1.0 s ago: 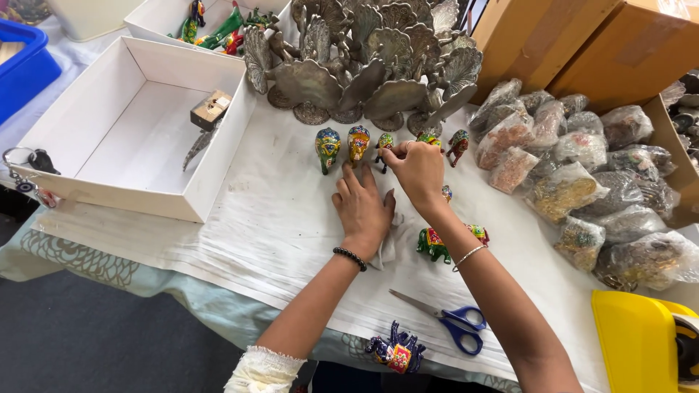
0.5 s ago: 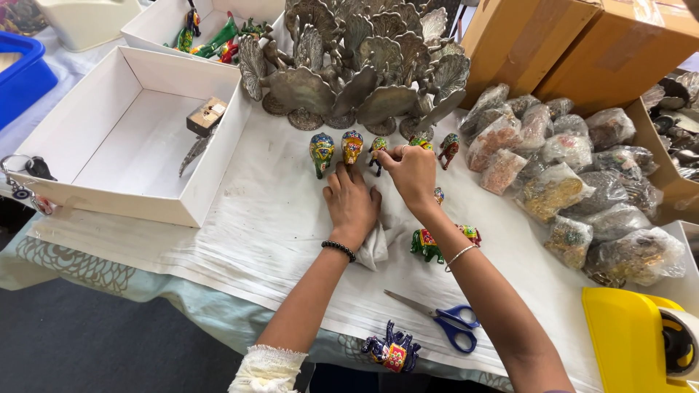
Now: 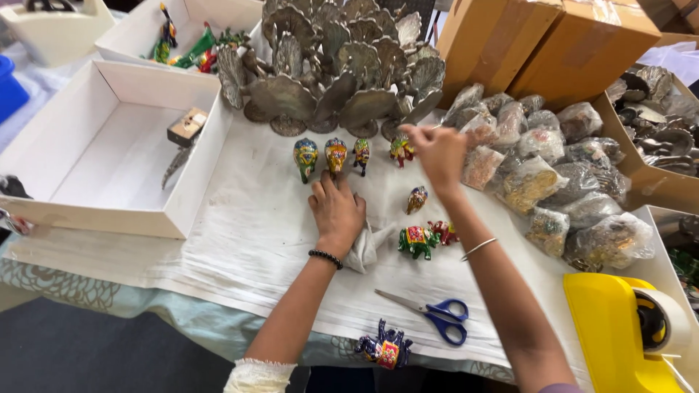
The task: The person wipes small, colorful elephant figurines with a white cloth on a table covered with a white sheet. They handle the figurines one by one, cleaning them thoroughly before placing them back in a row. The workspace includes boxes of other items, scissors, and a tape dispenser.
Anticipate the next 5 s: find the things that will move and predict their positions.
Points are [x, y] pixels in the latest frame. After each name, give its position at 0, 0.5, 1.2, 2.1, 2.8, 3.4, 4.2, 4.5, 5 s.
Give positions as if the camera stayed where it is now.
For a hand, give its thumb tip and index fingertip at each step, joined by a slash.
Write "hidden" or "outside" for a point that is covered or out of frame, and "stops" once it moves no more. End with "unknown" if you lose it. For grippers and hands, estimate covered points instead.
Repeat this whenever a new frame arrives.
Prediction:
small green and yellow elephant figurine with dark legs: [362, 155] [362, 155] [362, 155] [362, 155] [362, 155] [362, 155] [399, 118] [394, 132] [384, 151]
dark red elephant figurine with teal back: [429, 147] [429, 147] [429, 147] [420, 154] [377, 152] [377, 152] [375, 150] [374, 151] [362, 152]
left hand: [356, 198]/[337, 171] [360, 196]/[345, 192] [368, 196]/[358, 204] [365, 196]/[356, 204] [365, 196]/[357, 204] [365, 195]/[357, 202] [384, 171]/[369, 154] [380, 160]/[371, 151] [372, 162]/[364, 154]
right hand: [408, 128]/[412, 138] [423, 155]/[433, 147] [407, 152]/[414, 156] [427, 154]/[432, 150] [380, 158]/[385, 151] [377, 164]/[386, 153] [402, 131]/[412, 127] [393, 147]/[400, 143] [382, 157]/[387, 151]

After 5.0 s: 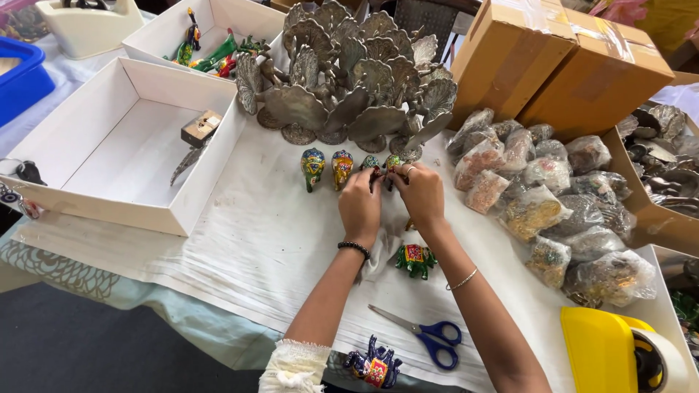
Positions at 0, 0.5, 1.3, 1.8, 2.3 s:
small dark blue and gold elephant figurine: [411, 224] [411, 224] [411, 224] [433, 170] [427, 171]
right hand: [391, 173]/[396, 167] [408, 183]/[417, 167] [409, 197]/[429, 189] [429, 178]/[430, 159] [436, 184]/[441, 168]

